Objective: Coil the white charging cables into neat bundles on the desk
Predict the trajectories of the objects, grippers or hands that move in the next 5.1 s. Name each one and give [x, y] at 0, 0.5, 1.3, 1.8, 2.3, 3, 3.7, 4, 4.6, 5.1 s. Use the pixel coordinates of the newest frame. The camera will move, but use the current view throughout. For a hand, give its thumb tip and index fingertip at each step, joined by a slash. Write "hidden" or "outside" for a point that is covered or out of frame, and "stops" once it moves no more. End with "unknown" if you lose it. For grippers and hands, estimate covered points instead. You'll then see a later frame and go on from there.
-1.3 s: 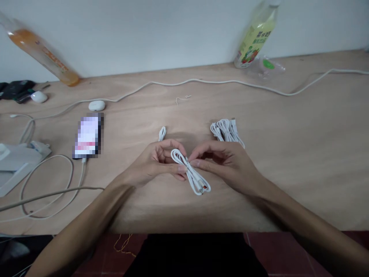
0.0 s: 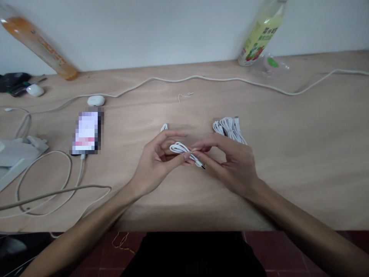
left hand: [196, 156]/[188, 140] [194, 154]/[189, 149] [186, 158]/[184, 145] [197, 158]/[181, 141] [197, 159]/[182, 143] [193, 159]/[182, 147] [192, 155]/[182, 143] [191, 157]/[186, 144] [191, 156]/[186, 144] [189, 155]/[185, 143]
right hand: [195, 152]/[190, 151] [196, 151]/[192, 154] [193, 147]/[198, 145] [193, 149]/[199, 152] [192, 155]/[200, 152] [190, 152]/[199, 154] [197, 151]/[196, 153] [198, 152]/[193, 155] [203, 154]/[189, 156] [196, 150]/[190, 152]

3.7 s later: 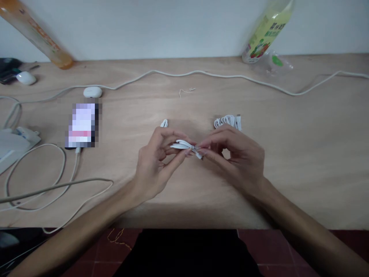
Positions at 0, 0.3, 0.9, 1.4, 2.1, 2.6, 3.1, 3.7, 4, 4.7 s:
left hand: [193, 152]/[183, 139] [192, 154]/[187, 140] [191, 153]/[187, 140] [190, 151]/[185, 140] [189, 151]/[187, 141] [189, 150]/[186, 141] [191, 149]/[185, 143] [191, 150]/[186, 143] [189, 150]/[185, 142] [185, 153]/[192, 144]
right hand: [198, 148]/[197, 150] [199, 150]/[193, 152] [203, 152]/[190, 153] [197, 147]/[190, 149] [196, 142]/[191, 146] [196, 141]/[190, 143] [196, 141]/[192, 144] [195, 143]/[190, 145] [196, 143]/[190, 142] [202, 144]/[187, 147]

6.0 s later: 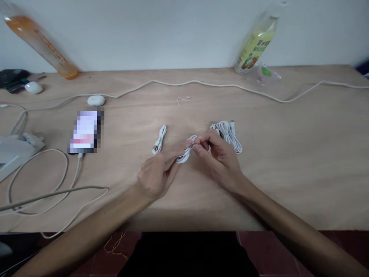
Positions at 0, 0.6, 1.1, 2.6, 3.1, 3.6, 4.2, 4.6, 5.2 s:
left hand: [181, 158]/[187, 151] [178, 158]/[190, 153] [185, 151]/[177, 146] [194, 154]/[193, 145] [193, 158]/[197, 149] [193, 156]/[191, 148] [194, 159]/[195, 148] stops
right hand: [194, 146]/[194, 151] [192, 145]/[194, 154] [199, 140]/[197, 144] [192, 145]/[196, 161] [192, 141]/[197, 164] [193, 143]/[194, 162] [196, 140]/[206, 162] [196, 139]/[207, 162] [197, 145]/[210, 162]

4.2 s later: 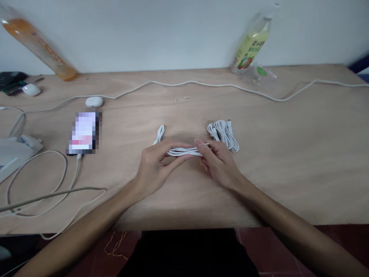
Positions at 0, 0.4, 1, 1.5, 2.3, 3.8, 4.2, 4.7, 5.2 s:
coiled white charging cable: [188, 152] [188, 151] [189, 153] [191, 152] [190, 152] [189, 152] [190, 143] [192, 142] [207, 137]
left hand: [192, 158]/[192, 147] [191, 157]/[192, 147] [192, 158]/[192, 147] [193, 157]/[190, 147] [193, 157]/[190, 149] [190, 156]/[191, 148] [185, 148]/[189, 147] [195, 153]/[193, 162] [191, 153]/[194, 165]
right hand: [193, 139]/[203, 160] [193, 139]/[204, 160] [194, 145]/[207, 160] [196, 149]/[201, 158] [194, 150]/[199, 157] [195, 141]/[205, 158] [190, 144]/[190, 137] [191, 140]/[189, 140] [202, 129]/[203, 138]

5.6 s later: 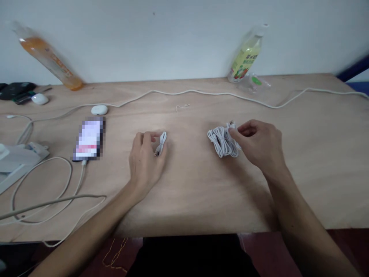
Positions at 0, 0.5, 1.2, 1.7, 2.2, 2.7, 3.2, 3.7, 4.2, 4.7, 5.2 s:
coiled white charging cable: [161, 144] [165, 143] [180, 146] [179, 143] [182, 144] [181, 143] [181, 145] [181, 149] [180, 144] stops
left hand: [166, 143]/[161, 138] [167, 146]/[166, 139] [181, 144]/[177, 134] [183, 142]/[186, 135] [189, 147]/[191, 143] [183, 149]/[188, 141] [183, 148]/[186, 143] [184, 145]/[185, 143] [187, 149]/[182, 141] [186, 147]/[181, 143] [187, 151]/[182, 146]
right hand: [227, 129]/[235, 135] [232, 124]/[236, 134] [183, 145]/[186, 148] [182, 150]/[185, 148] [186, 148]/[185, 152] [186, 148]/[187, 150] [184, 148]/[185, 150] [187, 151]/[182, 156] [186, 148]/[186, 151] [187, 150]/[186, 154] [187, 150]/[186, 154]

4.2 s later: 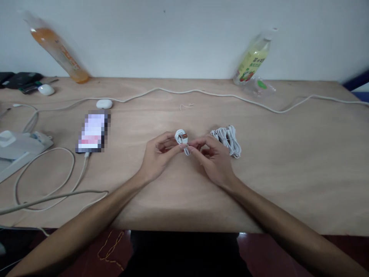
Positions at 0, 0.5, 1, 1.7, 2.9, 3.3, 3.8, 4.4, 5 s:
coiled white charging cable: [183, 142] [181, 143] [183, 144] [183, 151] [184, 149] [184, 145] [182, 147] [185, 150] [186, 150]
left hand: [189, 147]/[185, 139] [188, 145]/[184, 141] [189, 149]/[184, 144] [188, 146]/[190, 149] [189, 148]/[187, 144] [192, 151]/[179, 144] [193, 150]/[178, 150] [186, 151]/[188, 152] [187, 152]/[188, 151]

